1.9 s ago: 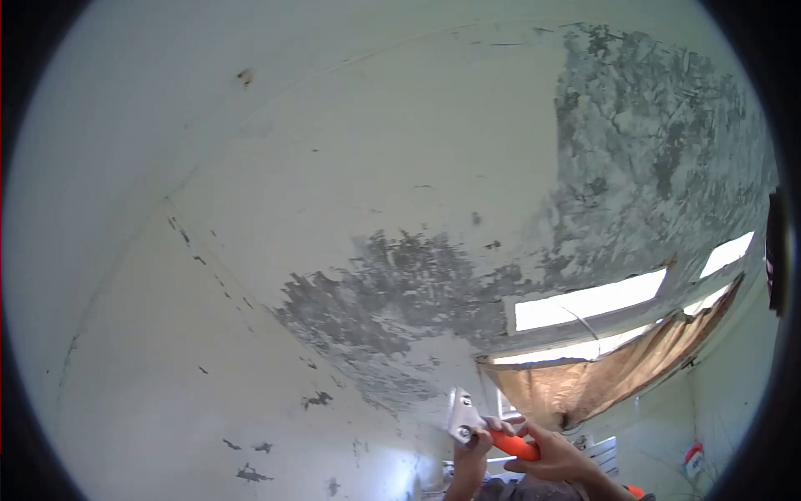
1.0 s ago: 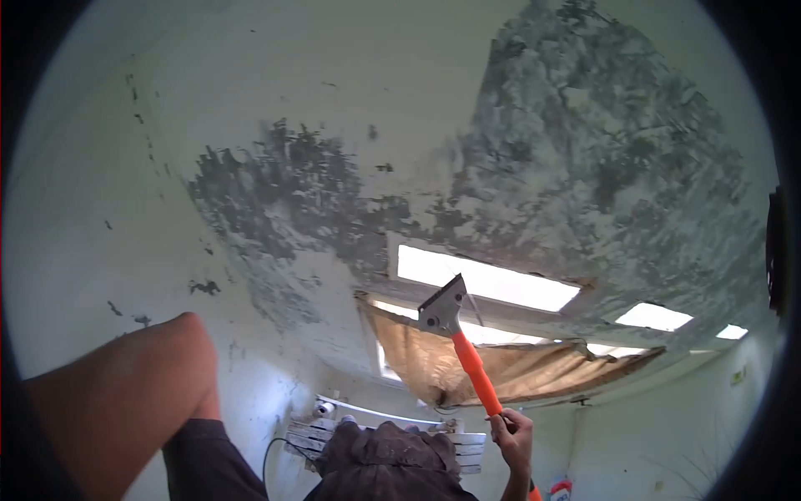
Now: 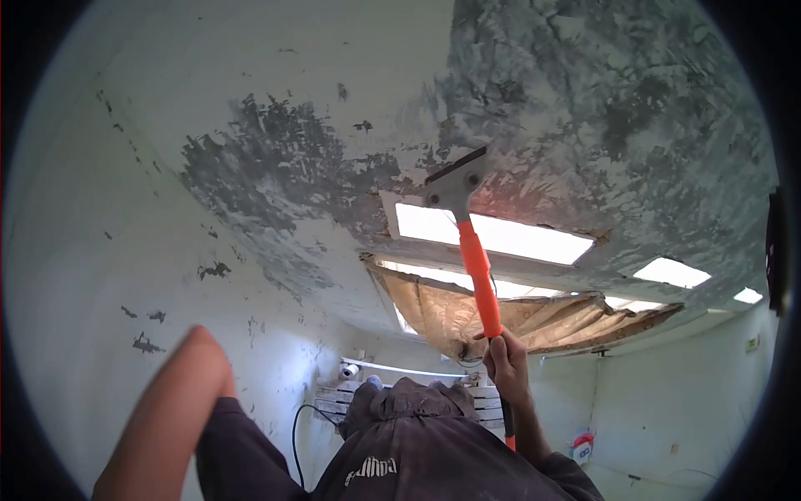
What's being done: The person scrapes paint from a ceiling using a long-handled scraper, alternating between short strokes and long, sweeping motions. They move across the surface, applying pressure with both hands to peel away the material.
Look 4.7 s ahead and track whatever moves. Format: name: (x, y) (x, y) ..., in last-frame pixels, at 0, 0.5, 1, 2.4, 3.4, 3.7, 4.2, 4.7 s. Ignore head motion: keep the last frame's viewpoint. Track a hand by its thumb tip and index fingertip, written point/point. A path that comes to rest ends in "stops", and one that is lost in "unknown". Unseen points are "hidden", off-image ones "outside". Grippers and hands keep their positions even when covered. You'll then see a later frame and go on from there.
long scraper with orange and black handle: (486, 303) (496, 296) (488, 300) (469, 301) (512, 312) (518, 314) (515, 305) (516, 303)
right hand: (496, 335)/(480, 338) (503, 329)/(496, 332) (492, 335)/(490, 337) (475, 335)/(460, 342) (513, 336)/(496, 347) (521, 337)/(502, 349) (516, 336)/(500, 345) (515, 333)/(500, 348)

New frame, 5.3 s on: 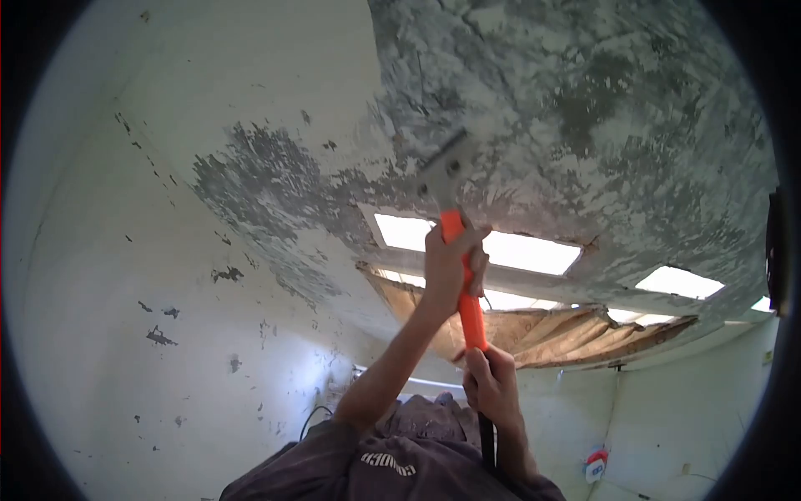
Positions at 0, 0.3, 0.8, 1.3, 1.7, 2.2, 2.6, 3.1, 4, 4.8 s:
long scraper with orange and black handle: (469, 316) (472, 323) (442, 304) (429, 301) (420, 301) (419, 309) (414, 305) (419, 311) (410, 297) (429, 310)
left hand: (485, 229)/(469, 241) (488, 235)/(471, 245) (453, 215)/(439, 223) (434, 216)/(422, 224) (424, 216)/(412, 225) (427, 228)/(418, 238) (423, 223)/(417, 231) (427, 229)/(422, 238) (411, 197)/(402, 225) (435, 208)/(429, 220)
right hand: (473, 354)/(460, 368) (472, 356)/(460, 367) (452, 339)/(437, 352) (435, 335)/(426, 349) (439, 330)/(419, 339) (430, 333)/(413, 338) (422, 327)/(407, 335) (428, 334)/(409, 341) (418, 327)/(401, 331) (455, 339)/(426, 321)

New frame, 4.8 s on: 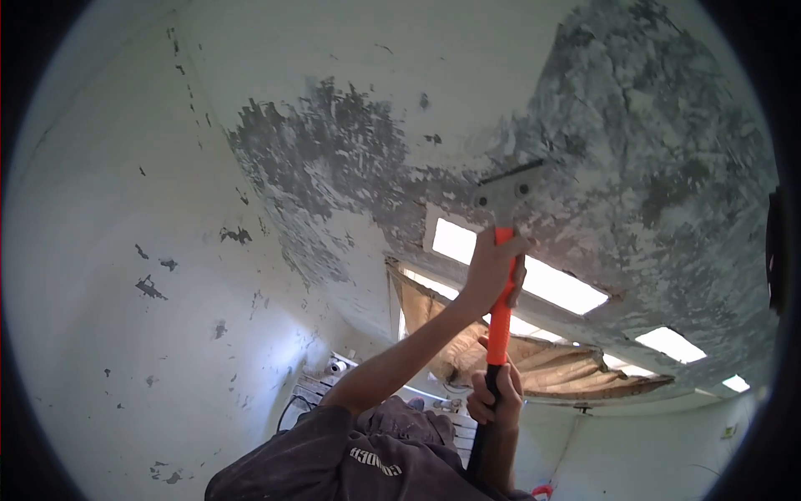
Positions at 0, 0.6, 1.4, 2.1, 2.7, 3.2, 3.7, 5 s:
long scraper with orange and black handle: (499, 329) (507, 325) (496, 320) (500, 331) (486, 318) (485, 317) (478, 309) (436, 264)
left hand: (531, 237)/(522, 247) (529, 230)/(521, 234) (517, 222)/(508, 233) (533, 266)/(517, 277) (513, 259)/(501, 267) (509, 257)/(497, 267) (498, 257)/(488, 256) (445, 210)/(439, 208)
right hand: (515, 360)/(482, 337) (521, 353)/(492, 333) (510, 347)/(484, 326) (513, 356)/(485, 334) (501, 337)/(480, 316) (497, 342)/(478, 318) (490, 334)/(467, 316) (462, 295)/(428, 283)

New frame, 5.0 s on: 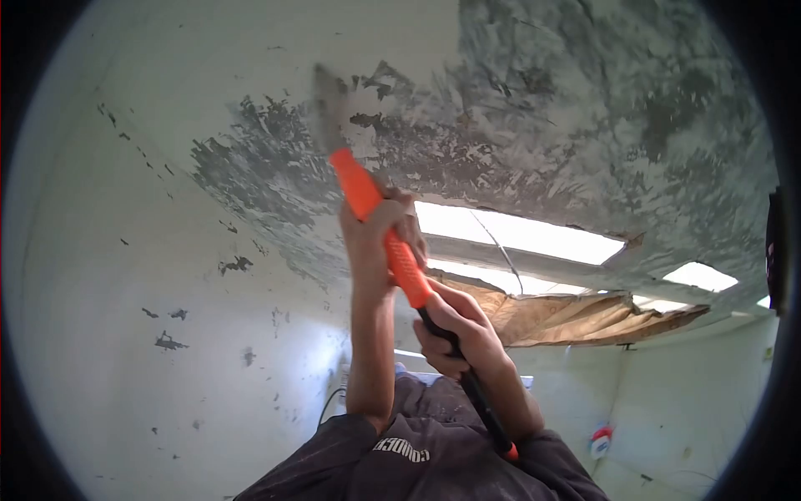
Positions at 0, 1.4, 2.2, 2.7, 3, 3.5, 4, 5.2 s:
long scraper with orange and black handle: (404, 267) (434, 313) (397, 293) (428, 315) (401, 299) (386, 276) (413, 292) (447, 303)
left hand: (399, 203)/(393, 201) (444, 255)/(437, 247) (412, 236)/(397, 231) (442, 264)/(431, 253) (412, 240)/(398, 233) (404, 213)/(385, 203) (440, 230)/(412, 222) (472, 241)/(444, 224)
right hand: (440, 296)/(405, 286) (452, 342)/(425, 323) (414, 320)/(396, 302) (442, 339)/(427, 318) (417, 322)/(403, 303) (412, 302)/(385, 284) (435, 324)/(402, 310) (461, 335)/(431, 320)

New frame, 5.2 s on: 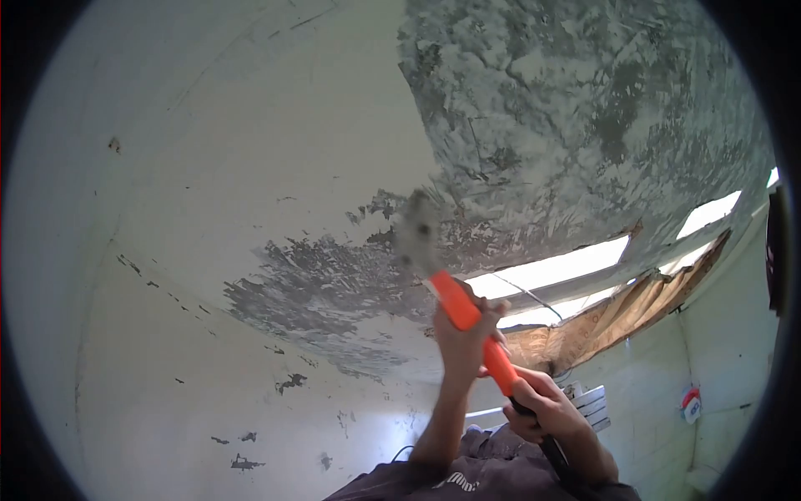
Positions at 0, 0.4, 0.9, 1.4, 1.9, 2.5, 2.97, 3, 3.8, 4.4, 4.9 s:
long scraper with orange and black handle: (496, 361) (477, 357) (496, 358) (491, 358) (492, 360) (494, 362) (483, 358) (464, 355) (484, 355) (480, 360) (497, 358)
left hand: (498, 305)/(472, 301) (477, 302)/(450, 296) (494, 297)/(470, 286) (492, 299)/(466, 295) (488, 304)/(466, 294) (489, 302)/(464, 292) (475, 294)/(451, 286) (465, 290)/(439, 283) (485, 293)/(458, 287) (478, 310)/(456, 296) (486, 304)/(465, 296)
right hand: (515, 381)/(488, 378) (498, 375)/(471, 371) (526, 382)/(489, 372) (520, 380)/(491, 365) (519, 384)/(491, 365) (520, 386)/(496, 363) (504, 379)/(475, 357) (491, 376)/(464, 353) (512, 376)/(484, 356) (499, 380)/(484, 357) (527, 375)/(499, 372)

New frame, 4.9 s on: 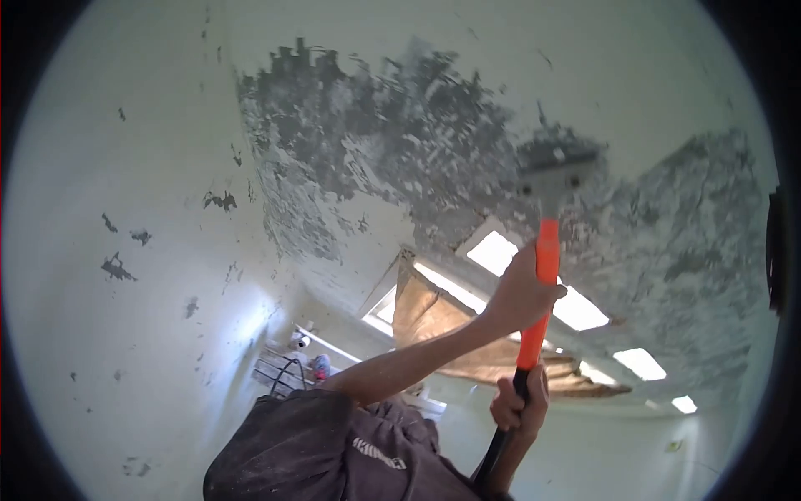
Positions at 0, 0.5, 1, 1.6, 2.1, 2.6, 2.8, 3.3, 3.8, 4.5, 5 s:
long scraper with orange and black handle: (534, 333) (530, 284) (532, 272) (530, 351) (565, 321) (560, 336) (549, 347) (571, 334) (552, 348) (546, 343) (580, 326)
left hand: (561, 286)/(550, 266) (557, 218)/(543, 203) (558, 206)/(542, 188) (568, 307)/(560, 288) (612, 275)/(602, 254) (604, 293)/(596, 268) (592, 294)/(584, 271) (610, 280)/(607, 266) (589, 293)/(587, 275) (591, 290)/(587, 279) (620, 282)/(619, 260)
right hand: (547, 363)/(521, 345) (549, 313)/(516, 309) (549, 307)/(515, 291) (541, 374)/(506, 394) (570, 341)/(537, 375) (566, 358)/(541, 324) (556, 370)/(528, 343) (578, 360)/(550, 328) (564, 366)/(537, 341) (555, 367)/(523, 356) (594, 350)/(559, 338)

